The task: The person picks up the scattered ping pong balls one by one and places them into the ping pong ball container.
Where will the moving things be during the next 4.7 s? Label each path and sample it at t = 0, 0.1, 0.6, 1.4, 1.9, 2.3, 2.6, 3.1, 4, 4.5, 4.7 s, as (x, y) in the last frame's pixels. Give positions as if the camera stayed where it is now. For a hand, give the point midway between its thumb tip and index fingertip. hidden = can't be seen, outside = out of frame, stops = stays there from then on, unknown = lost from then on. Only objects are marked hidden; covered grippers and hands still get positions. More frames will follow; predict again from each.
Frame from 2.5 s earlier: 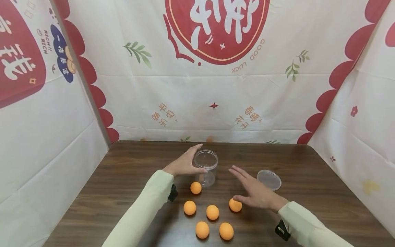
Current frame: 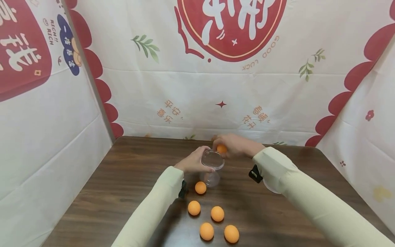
orange ping pong ball: (222, 149) (219, 148) (215, 152) (213, 157) (214, 158) (213, 162) (216, 171) stops
right hand: (225, 155) (223, 153) (219, 156) (218, 161) (218, 161) (217, 161) (216, 161) (216, 161) (231, 174) (231, 206) (232, 218)

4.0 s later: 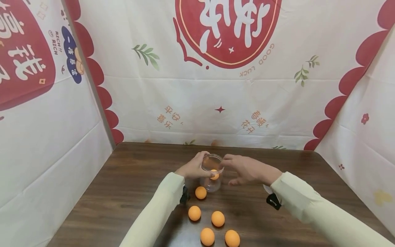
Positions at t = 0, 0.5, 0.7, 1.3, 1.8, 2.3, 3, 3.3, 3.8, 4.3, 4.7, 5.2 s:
orange ping pong ball: (232, 239) (232, 239) (232, 239) (232, 238) (232, 241) (232, 242) (232, 240) (232, 234) (233, 219) (234, 211) (232, 201) (230, 184)
right hand: (230, 177) (230, 209) (231, 221) (234, 245) outside outside (234, 246) (235, 241) (234, 225) (234, 216) (234, 206) (229, 187)

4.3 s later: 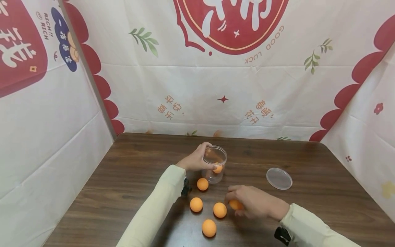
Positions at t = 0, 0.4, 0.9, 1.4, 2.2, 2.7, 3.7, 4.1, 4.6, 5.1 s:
orange ping pong ball: (236, 204) (235, 194) (234, 177) (233, 164) (225, 151) (219, 150) (217, 154) (217, 155) (217, 156) (207, 173)
right hand: (237, 211) (237, 200) (232, 181) (233, 169) (226, 156) (220, 154) (218, 158) stops

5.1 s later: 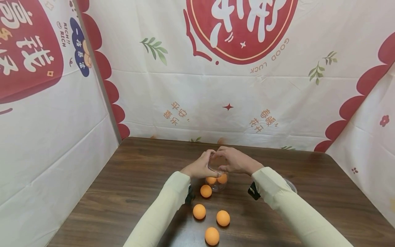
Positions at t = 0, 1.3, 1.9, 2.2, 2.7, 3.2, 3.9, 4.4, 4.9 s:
orange ping pong ball: (223, 218) (223, 218) (223, 218) (223, 218) (223, 218) (223, 219) (225, 215) (229, 207) (233, 190)
right hand: (222, 164) (231, 172) (230, 199) (229, 210) (224, 225) (225, 227) (228, 222) (231, 213) (232, 197)

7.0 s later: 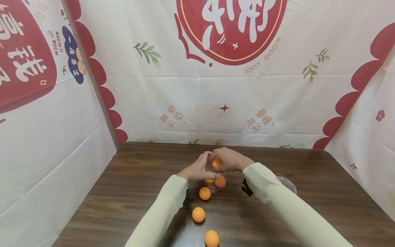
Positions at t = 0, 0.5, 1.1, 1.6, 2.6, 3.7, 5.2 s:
orange ping pong ball: (217, 163) (217, 163) (214, 171) (214, 180) stops
left hand: (223, 165) (223, 166) (223, 165) (223, 165) (223, 166) (218, 163) (214, 219)
right hand: (219, 168) (219, 168) (218, 168) (218, 165) (226, 164) stops

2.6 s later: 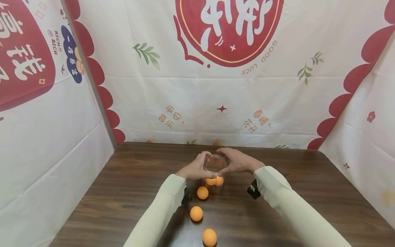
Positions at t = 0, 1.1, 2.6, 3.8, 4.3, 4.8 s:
orange ping pong ball: (196, 213) (196, 213) (199, 215) (198, 195) (202, 173) (209, 159)
left hand: (220, 165) (216, 163) (212, 218) (208, 199) (213, 177) (220, 162)

